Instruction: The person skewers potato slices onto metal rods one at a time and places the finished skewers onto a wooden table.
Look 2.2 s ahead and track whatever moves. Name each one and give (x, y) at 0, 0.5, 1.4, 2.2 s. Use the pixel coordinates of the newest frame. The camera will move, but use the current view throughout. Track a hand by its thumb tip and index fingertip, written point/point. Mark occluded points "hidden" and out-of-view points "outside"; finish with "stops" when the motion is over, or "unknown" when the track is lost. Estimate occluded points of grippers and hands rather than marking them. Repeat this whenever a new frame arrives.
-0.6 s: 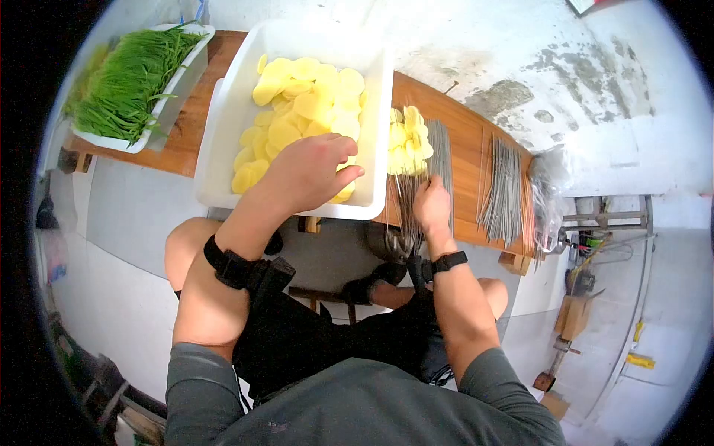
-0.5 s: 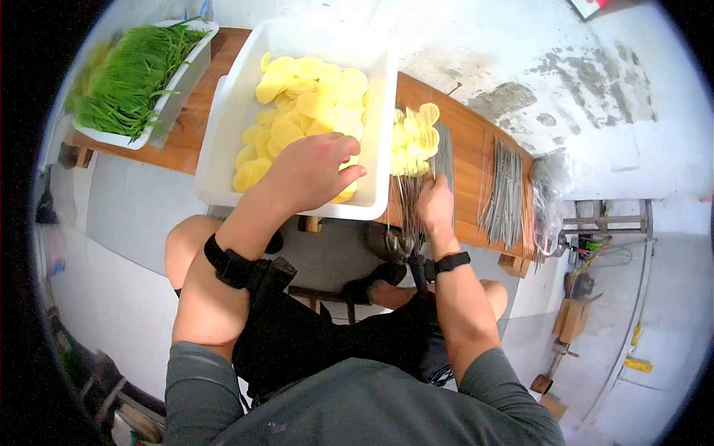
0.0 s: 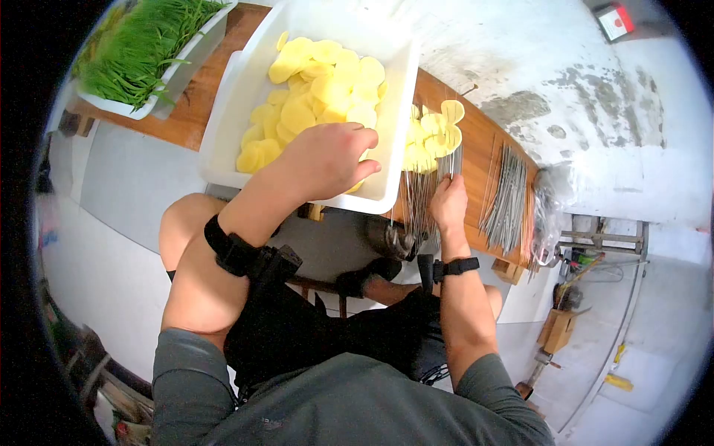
bunch of potato slice skewers: (448, 140) (448, 143) (455, 155) (436, 154)
right hand: (447, 175)/(447, 176) (449, 178)/(451, 178) (451, 193)/(448, 195) (440, 189)/(442, 188)

